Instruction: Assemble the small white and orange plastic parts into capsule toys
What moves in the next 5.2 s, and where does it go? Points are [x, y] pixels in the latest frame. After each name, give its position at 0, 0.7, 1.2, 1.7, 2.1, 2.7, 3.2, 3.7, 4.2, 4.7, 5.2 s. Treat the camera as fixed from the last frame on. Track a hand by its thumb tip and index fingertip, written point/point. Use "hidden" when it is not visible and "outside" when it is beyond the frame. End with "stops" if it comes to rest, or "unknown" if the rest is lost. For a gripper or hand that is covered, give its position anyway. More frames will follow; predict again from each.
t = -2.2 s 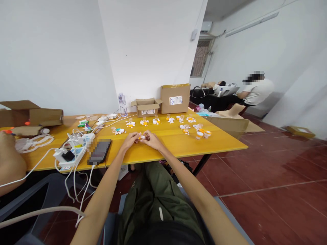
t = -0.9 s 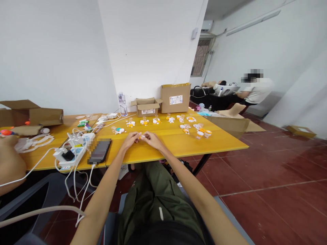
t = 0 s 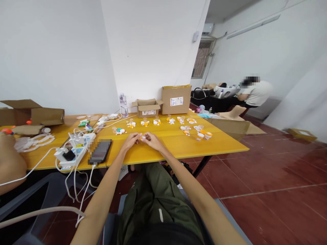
left hand: [143, 134]/[139, 141] [143, 134]/[139, 141] [143, 134]/[139, 141] [143, 133]/[140, 140] [145, 136]/[141, 140] [143, 132]/[140, 141] [144, 136]/[143, 136] [143, 132]/[141, 141] [144, 134]/[140, 140] [143, 137]/[144, 134] [143, 140]/[143, 135]
right hand: [139, 140]/[142, 139] [140, 139]/[143, 140] [140, 141]/[143, 139] [142, 141]/[143, 139] [141, 141]/[144, 139] [142, 140]/[142, 137] [142, 139]/[143, 138] [143, 139]/[142, 137] [141, 140]/[142, 139] [142, 138]/[141, 138] [143, 135]/[144, 143]

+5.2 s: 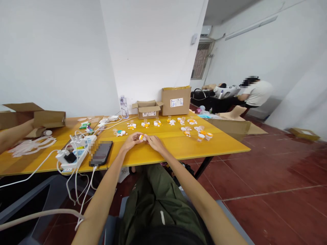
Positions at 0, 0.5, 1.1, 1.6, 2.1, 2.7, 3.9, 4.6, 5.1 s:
white and orange capsule toy: [142, 137] [142, 138] [142, 137] [142, 137] [143, 137] [145, 139] [198, 134] [170, 127] hidden
right hand: [143, 136]/[145, 145] [143, 137]/[145, 143] [142, 138]/[144, 141] [142, 138]/[144, 142] [141, 139]/[144, 143] [143, 144]/[141, 140] [192, 136]/[195, 135] [166, 130]/[168, 129] unknown

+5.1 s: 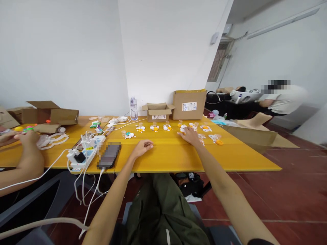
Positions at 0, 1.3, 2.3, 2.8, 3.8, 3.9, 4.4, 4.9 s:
bunch of small white and orange plastic parts: [202, 139] [198, 135] [192, 140] [171, 143] [156, 142] [156, 142] [158, 144] [159, 145]

